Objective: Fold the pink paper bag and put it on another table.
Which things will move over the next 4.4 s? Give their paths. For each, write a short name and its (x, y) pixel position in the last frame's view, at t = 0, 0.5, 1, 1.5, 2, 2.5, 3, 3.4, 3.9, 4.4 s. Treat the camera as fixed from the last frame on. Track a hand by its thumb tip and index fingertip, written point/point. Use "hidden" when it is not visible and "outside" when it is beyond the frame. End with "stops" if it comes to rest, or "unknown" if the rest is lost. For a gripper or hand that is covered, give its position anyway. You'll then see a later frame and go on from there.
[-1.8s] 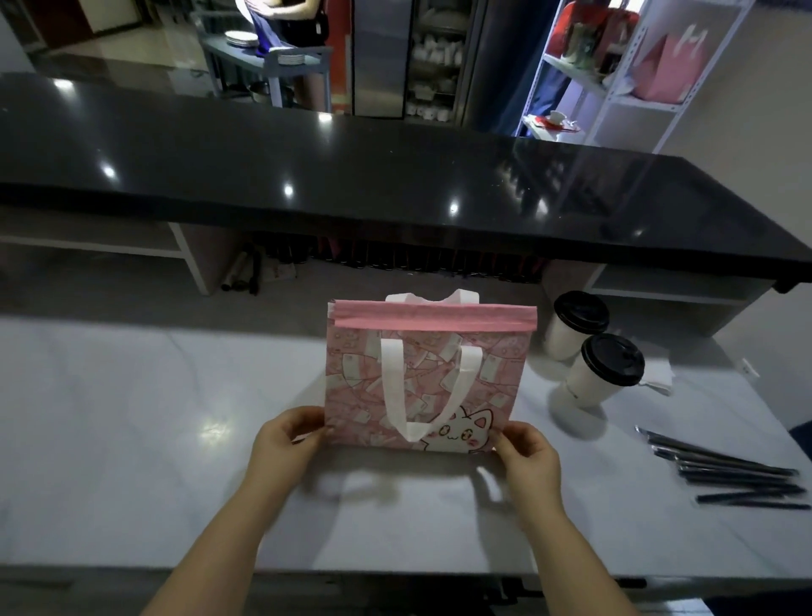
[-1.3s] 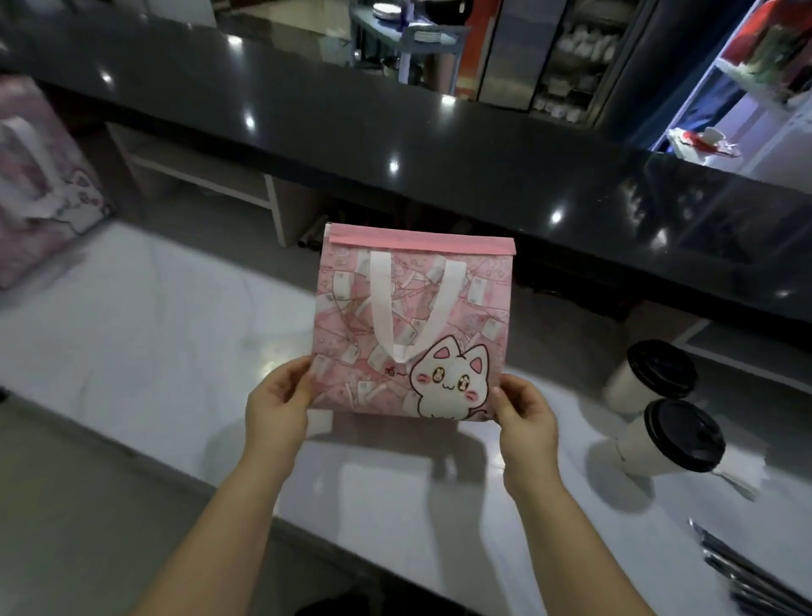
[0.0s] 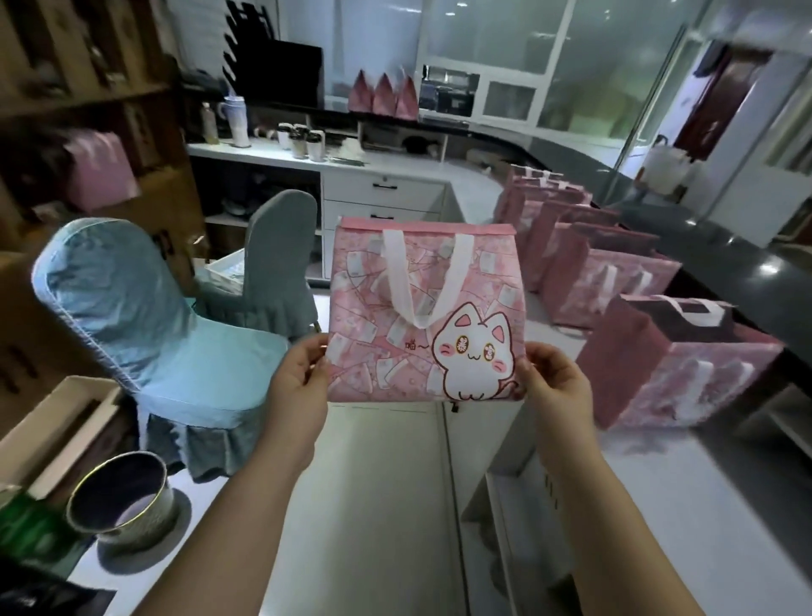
pink cat-print bag: (426, 311) (417, 193) (403, 132) (396, 83) (412, 78) (406, 84) (420, 83) (436, 83) (438, 93) (440, 95)
left hand: (332, 356)/(337, 333) (355, 219)/(361, 204) (357, 155)/(361, 144) (364, 105)/(366, 93) (383, 95)/(386, 86) (383, 97)/(385, 90) (404, 97)/(404, 92) (427, 96)/(427, 93) (438, 110)/(439, 104) (437, 105)/(435, 104)
right hand: (519, 362)/(516, 351) (471, 240)/(469, 230) (441, 155)/(441, 152) (428, 110)/(428, 108) (436, 99)/(436, 98) (427, 102)/(426, 98) (441, 104)/(440, 100) (455, 106)/(460, 102) (444, 106)/(449, 104) (441, 106)/(446, 104)

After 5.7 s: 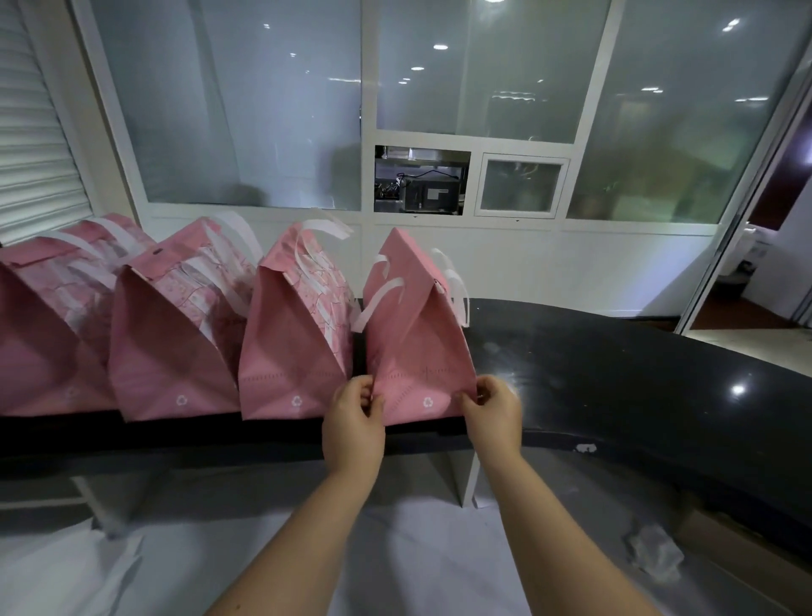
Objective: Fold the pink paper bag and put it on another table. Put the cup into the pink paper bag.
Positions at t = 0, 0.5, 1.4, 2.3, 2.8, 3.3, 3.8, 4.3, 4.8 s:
pink cat-print bag: (416, 330) (394, 321) (360, 401) hidden hidden hidden hidden hidden hidden
left hand: (380, 396)/(376, 382) (353, 390)/(346, 388) outside unknown
right hand: (464, 395)/(465, 398) (434, 388)/(437, 385) outside unknown

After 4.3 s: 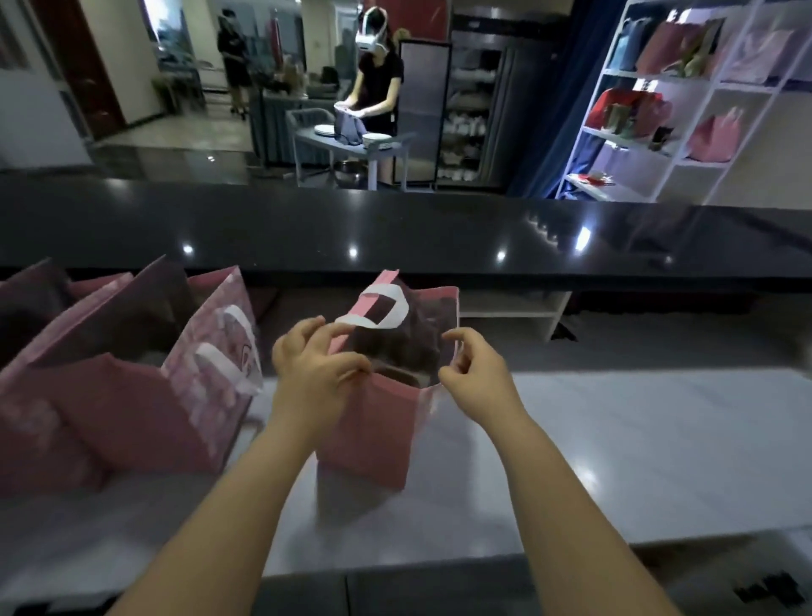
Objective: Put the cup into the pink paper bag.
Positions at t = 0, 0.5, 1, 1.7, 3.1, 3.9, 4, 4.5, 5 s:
pink cat-print bag: (391, 377) (402, 375) (424, 389) (506, 410) outside outside outside outside outside
left hand: (359, 378)/(367, 376) (392, 428)/(356, 394) (345, 410)/(352, 389) (408, 424)/(412, 417) (747, 361)/(746, 356) (808, 413)/(811, 405) (810, 417)/outside outside outside
right hand: (443, 369)/(440, 338) (479, 341)/(499, 317) (500, 375)/(504, 368) (565, 477)/(565, 470) outside outside outside outside outside

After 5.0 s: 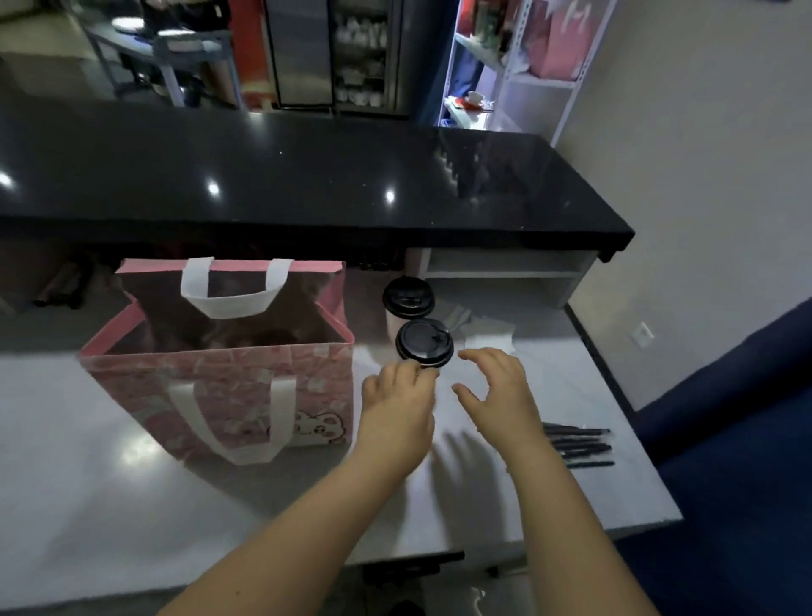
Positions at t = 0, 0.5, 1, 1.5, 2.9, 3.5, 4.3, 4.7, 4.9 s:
pink cat-print bag: (228, 362) (228, 362) (228, 362) (245, 361) (230, 355) (242, 364) stops
white paper cup with black lid: (424, 351) (420, 361) (392, 218) (196, 267) (236, 374) (235, 362) stops
white paper cup with black lid: (407, 305) (407, 305) (407, 305) (407, 305) (407, 305) (407, 305) (400, 307) (375, 256) (357, 217)
left hand: (423, 399)/(432, 364) (415, 283)/(419, 243) (300, 238)/(296, 215) (181, 333)/(206, 259) (165, 389)/(149, 243) (299, 207)/(303, 191) (358, 237)/(377, 217) (299, 238)/(314, 206) (250, 280)/(253, 266)
right hand: (456, 385)/(459, 354) (419, 379)/(407, 328) (388, 237)/(381, 165) (184, 283)/(157, 197) (190, 389)/(198, 340) (322, 231)/(310, 205) (392, 318)/(385, 284) (368, 278)/(352, 220) (338, 236)/(329, 171)

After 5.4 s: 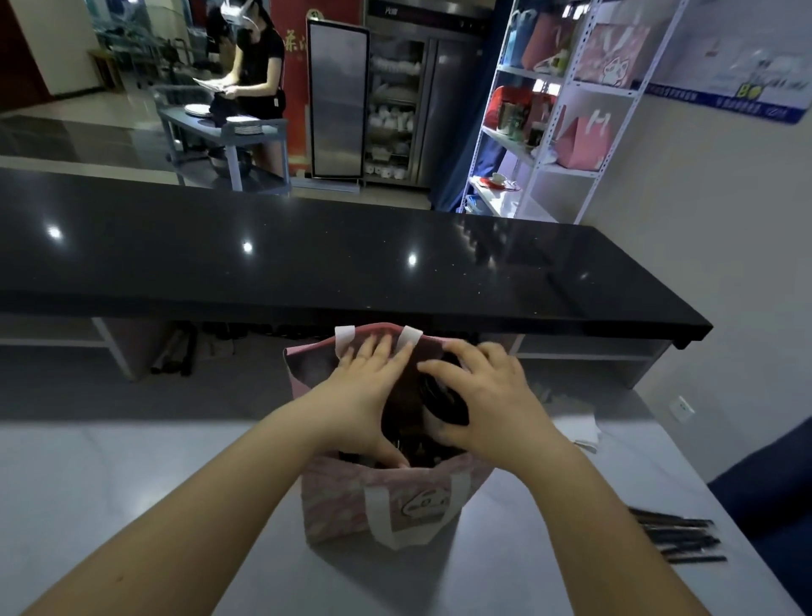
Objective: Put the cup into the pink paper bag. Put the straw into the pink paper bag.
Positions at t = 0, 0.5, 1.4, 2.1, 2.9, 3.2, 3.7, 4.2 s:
white paper cup with black lid: (448, 399) (439, 434) hidden hidden hidden hidden hidden hidden
left hand: (410, 462)/(416, 333) (410, 507)/(420, 354) (406, 455)/(399, 343) (573, 406)/(566, 387) (596, 514)/(585, 493) (590, 515)/(579, 496) (593, 514)/(585, 491) (598, 514)/(593, 490)
right hand: (434, 417)/(420, 358) (447, 433)/(417, 378) (387, 477)/(386, 416) (590, 430)/(588, 404) (635, 517)/(624, 501) (634, 500)/(630, 504) (640, 495)/(638, 497) (635, 518)/(646, 517)

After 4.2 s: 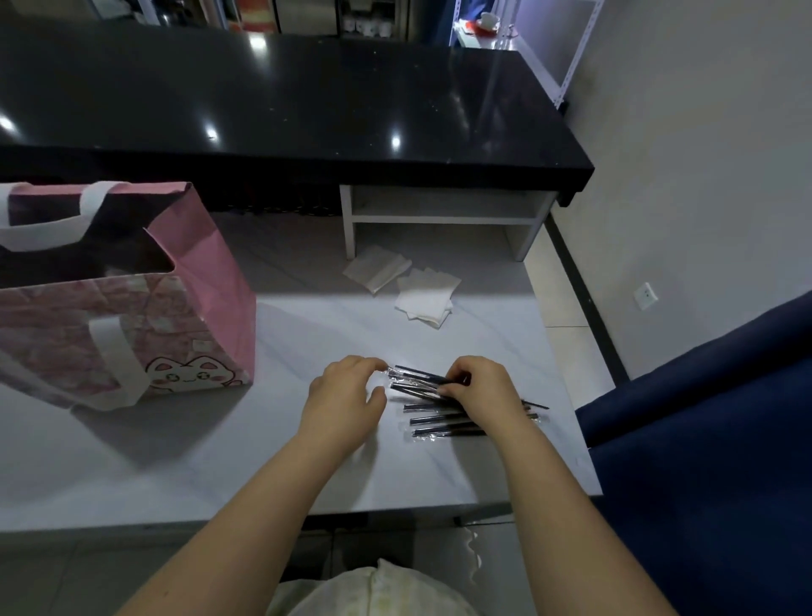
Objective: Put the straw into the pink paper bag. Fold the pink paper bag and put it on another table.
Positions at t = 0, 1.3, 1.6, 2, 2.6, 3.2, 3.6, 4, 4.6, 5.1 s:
pink cat-print bag: (124, 295) (124, 295) (124, 295) (153, 300) (114, 297) (151, 319) (140, 332) (149, 339) (155, 347) (149, 351)
black wrapped straws: (467, 386) (211, 127) outside (55, 207) hidden hidden hidden hidden hidden hidden
left hand: (378, 385)/(385, 362) (69, 195)/(69, 158) outside (18, 272)/(2, 142) outside outside outside outside outside outside
right hand: (440, 391)/(447, 389) (212, 146)/(209, 157) outside (60, 219)/(30, 211) (58, 184)/(55, 166) (173, 295)/(152, 280) (166, 267)/(154, 268) (159, 268)/(143, 257) (188, 267)/(191, 237) (167, 270)/(160, 249)

